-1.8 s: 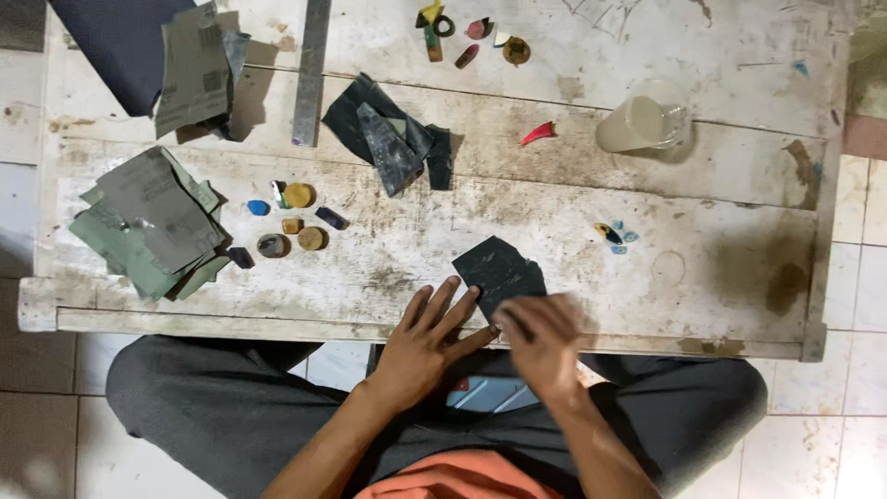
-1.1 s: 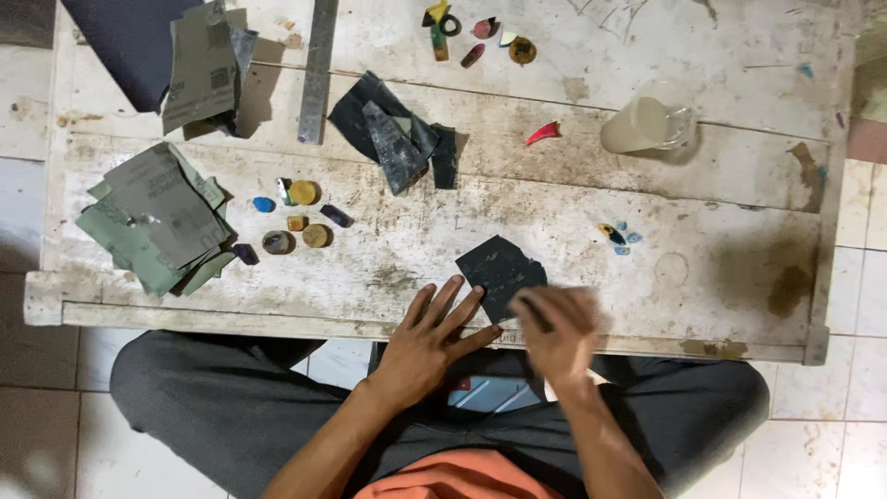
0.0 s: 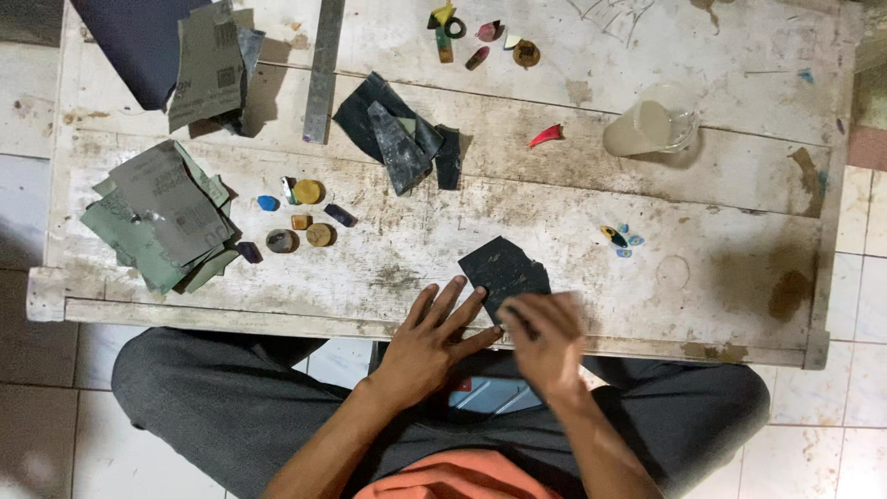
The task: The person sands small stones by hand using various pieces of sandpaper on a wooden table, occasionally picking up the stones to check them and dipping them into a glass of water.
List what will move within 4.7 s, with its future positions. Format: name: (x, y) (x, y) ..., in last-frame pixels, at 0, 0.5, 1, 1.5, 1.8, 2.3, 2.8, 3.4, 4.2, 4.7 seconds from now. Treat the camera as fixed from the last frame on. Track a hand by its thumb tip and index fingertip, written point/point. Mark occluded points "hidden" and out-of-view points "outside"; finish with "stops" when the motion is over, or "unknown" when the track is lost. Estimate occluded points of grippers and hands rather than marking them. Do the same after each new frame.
small amber and blue stone: hidden hidden (528, 299) (516, 311) (509, 318) (525, 300) (590, 301) (577, 304) (520, 310) (497, 314)
left hand: (469, 350)/(501, 335) (468, 348)/(495, 333) (469, 350)/(506, 330) (466, 350)/(499, 325) (462, 352)/(499, 327) (462, 355)/(498, 326) (499, 349)/(508, 299) (497, 349)/(505, 318) (480, 356)/(494, 321) (474, 364)/(492, 320)
right hand: (501, 311)/(506, 306) (490, 322)/(495, 315) (519, 299)/(524, 291) (491, 318)/(496, 311) (500, 316)/(504, 310) (517, 301)/(522, 297) (598, 308)/(582, 291) (585, 311)/(570, 279) (515, 315)/(514, 301) (488, 317)/(491, 305)

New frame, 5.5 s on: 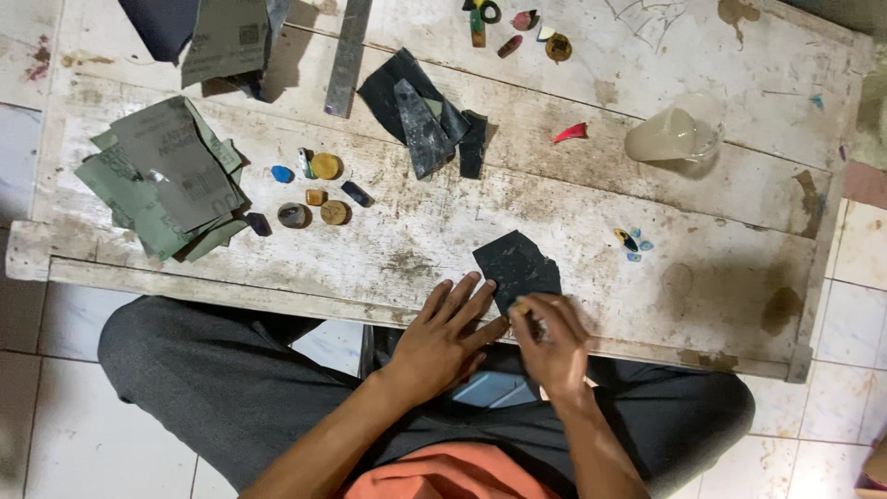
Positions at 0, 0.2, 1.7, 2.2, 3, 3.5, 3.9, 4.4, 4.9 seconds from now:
small amber and blue stone: (518, 306) (554, 284) (527, 264) (544, 263) (567, 289) (573, 285) (574, 278) (496, 249) (518, 241)
left hand: (482, 355)/(504, 322) (488, 351)/(509, 320) (512, 322)/(503, 261) (508, 328)/(515, 285) (544, 330)/(548, 261) (540, 332)/(551, 269) (533, 345)/(539, 283) (512, 334)/(500, 272) (509, 340)/(496, 275)
right hand: (514, 307)/(519, 301) (548, 286)/(553, 279) (521, 263)/(525, 252) (542, 264)/(545, 256) (562, 289)/(564, 280) (568, 284)/(572, 276) (570, 278)/(570, 271) (491, 253)/(492, 243) (516, 243)/(513, 239)

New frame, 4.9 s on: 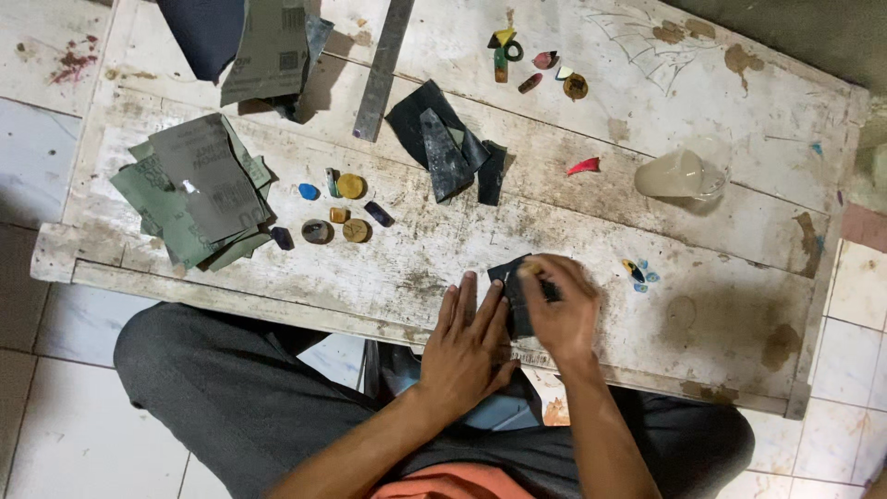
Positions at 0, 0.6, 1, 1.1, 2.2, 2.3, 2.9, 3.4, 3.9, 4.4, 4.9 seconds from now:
small amber and blue stone: (531, 268) (538, 263) (532, 264) (531, 264) (535, 265) (527, 267) (519, 269) (538, 262) (521, 268) (512, 274) (509, 298)
left hand: (517, 363)/(507, 299) (510, 356)/(499, 291) (509, 353)/(499, 287) (508, 353)/(499, 287) (501, 352)/(498, 290) (503, 351)/(498, 289) (500, 352)/(497, 289) (502, 349)/(498, 287) (503, 361)/(501, 303) (506, 365)/(503, 302) (490, 328)/(485, 278)
right hand: (529, 269)/(526, 265) (534, 266)/(535, 256) (528, 265)/(529, 256) (527, 268)/(529, 262) (531, 269)/(537, 262) (523, 269)/(531, 262) (515, 271)/(523, 266) (533, 265)/(543, 263) (513, 270)/(523, 261) (510, 272)/(509, 258) (505, 300)/(506, 290)

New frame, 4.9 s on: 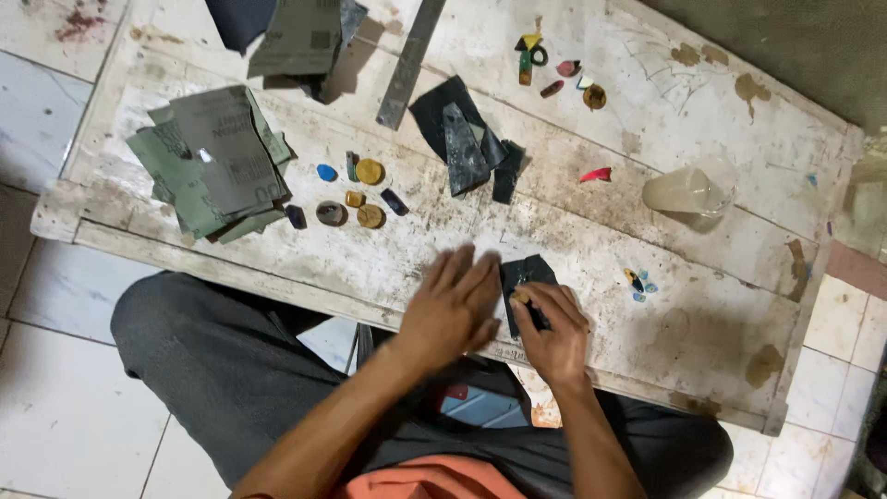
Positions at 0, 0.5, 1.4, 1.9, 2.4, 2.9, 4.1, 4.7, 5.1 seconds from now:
small amber and blue stone: (520, 295) (521, 300) (520, 301) (523, 305) (521, 307) (519, 304) (517, 279) (522, 316) (523, 311)
left hand: (497, 324)/(496, 274) (492, 319)/(505, 272) (508, 312)/(506, 263) (512, 316)/(505, 263) (511, 319)/(504, 263) (510, 320)/(504, 263) (517, 314)/(504, 261) (514, 320)/(505, 262) (509, 333)/(506, 259)
right hand: (515, 298)/(517, 287) (520, 301)/(517, 291) (514, 302)/(516, 291) (521, 305)/(518, 295) (518, 306)/(517, 296) (517, 304)/(514, 293) (517, 276)/(508, 271) (523, 313)/(513, 307) (525, 316)/(514, 310)

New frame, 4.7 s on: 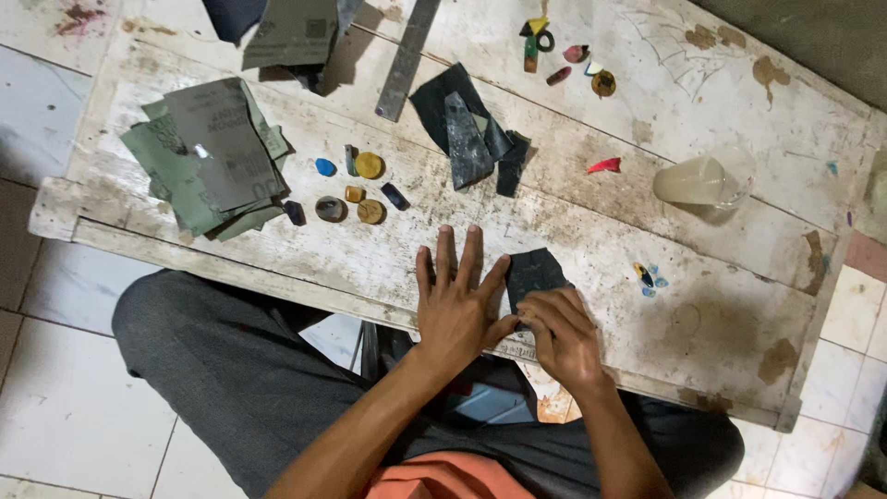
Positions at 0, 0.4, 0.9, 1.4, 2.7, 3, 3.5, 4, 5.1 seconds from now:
small amber and blue stone: (525, 315) (526, 310) hidden hidden (570, 327) (582, 313) (585, 317) (610, 300) (623, 193)
black sandpaper piece with torn edge: (536, 281) (540, 283) (539, 284) (541, 285) (545, 290) (545, 290) (548, 290) (555, 295) (563, 296)
left hand: (517, 318)/(508, 259) (512, 332)/(509, 256) (514, 335)/(507, 256) (517, 338)/(509, 255) (527, 325)/(511, 257) (526, 326)/(513, 258) (527, 325)/(515, 256) (528, 327)/(523, 256) (571, 355)/(568, 324)
right hand: (526, 312)/(516, 306) (528, 315)/(517, 308) (533, 325)/(521, 316) (533, 336)/(523, 330) (568, 328)/(565, 322) (575, 314)/(576, 305) (578, 320)/(579, 312) (620, 303)/(609, 281) (619, 208)/(636, 178)

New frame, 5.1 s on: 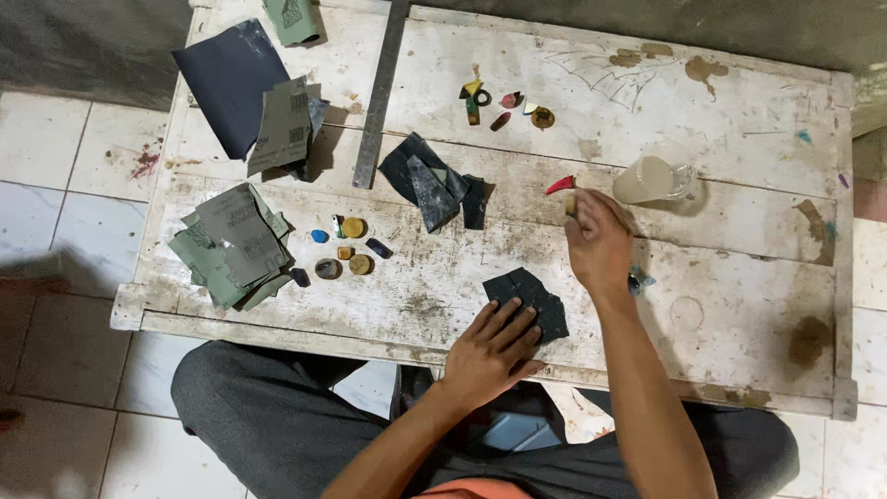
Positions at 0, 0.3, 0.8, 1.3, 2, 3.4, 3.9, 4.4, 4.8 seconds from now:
worn gray sandpaper scrap with green back: (431, 193) (431, 193) (431, 193) (437, 193) (464, 237) (488, 280) (436, 215) (443, 189) (452, 191)
left hand: (549, 359)/(541, 330) (545, 360)/(540, 335) (460, 256)/(433, 226) (413, 215)/(415, 201) (427, 225)/(429, 225) (465, 276)/(470, 273) (409, 223)/(401, 216) (428, 222)/(448, 200) (473, 211)/(451, 185)
right hand: (571, 219)/(578, 190) (554, 244)/(557, 222) (621, 288)/(618, 273) (623, 288)/(622, 273) (484, 247)/(487, 224) (521, 282)/(523, 267) (530, 282)/(532, 267) (523, 286)/(524, 273) (522, 287)/(524, 276)

